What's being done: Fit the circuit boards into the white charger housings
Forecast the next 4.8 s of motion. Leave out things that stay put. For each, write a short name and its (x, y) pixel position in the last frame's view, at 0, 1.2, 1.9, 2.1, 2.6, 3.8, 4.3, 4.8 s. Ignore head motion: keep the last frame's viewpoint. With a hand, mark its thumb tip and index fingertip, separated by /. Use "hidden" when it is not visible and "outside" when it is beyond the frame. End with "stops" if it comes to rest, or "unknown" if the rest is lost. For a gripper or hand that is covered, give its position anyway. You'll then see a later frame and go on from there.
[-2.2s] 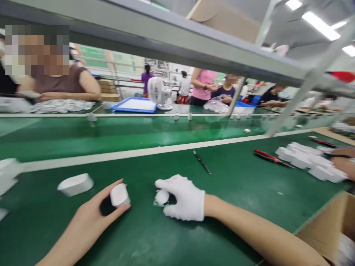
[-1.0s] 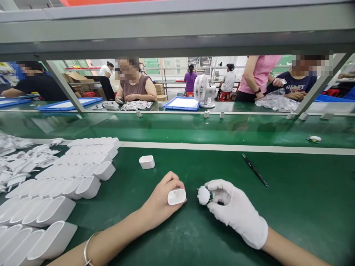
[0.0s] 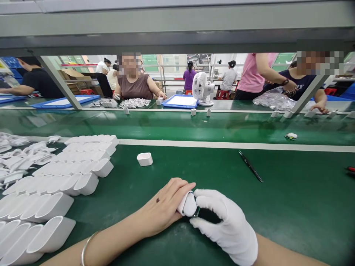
white charger housing: (186, 203) (194, 200) (191, 200) (188, 194) (189, 195) (189, 198) stops
circuit board with white pad: (191, 206) (196, 209) (191, 200) (188, 193) (188, 194) (189, 198) stops
black tweezers: (251, 166) (251, 166) (246, 161) (222, 166) (210, 194) (208, 184) (207, 189) (203, 191)
left hand: (185, 207)/(196, 187) (194, 222)/(201, 202) (191, 208)/(195, 199) (190, 205)/(193, 198) (190, 205)/(193, 201) (189, 208)/(194, 202) stops
right hand: (195, 218)/(190, 210) (191, 214)/(195, 196) (248, 166)/(254, 172) (230, 171)/(225, 168) (223, 190)/(219, 195) (222, 181)/(216, 186) (223, 185)/(217, 191) (218, 186)/(213, 194)

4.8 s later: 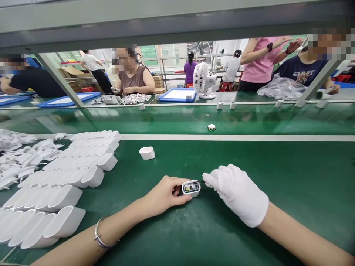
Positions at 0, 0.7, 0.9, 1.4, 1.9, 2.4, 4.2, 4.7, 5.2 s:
white charger housing: (191, 188) (192, 190) (192, 190) (192, 190) (192, 190) (192, 191) (207, 169) (211, 172) (211, 179)
circuit board with white pad: (191, 188) (191, 189) (191, 189) (192, 189) (191, 189) (192, 189) (192, 158) stops
black tweezers: (204, 182) (206, 182) (207, 181) (207, 181) (206, 182) (226, 163) (232, 159) stops
right hand: (219, 176)/(214, 184) (223, 176)/(217, 183) (226, 176)/(218, 182) (226, 176)/(218, 183) (223, 178)/(217, 184) (232, 163)/(235, 166) (210, 187)/(211, 162) (215, 175)/(208, 169) (211, 194)/(209, 183)

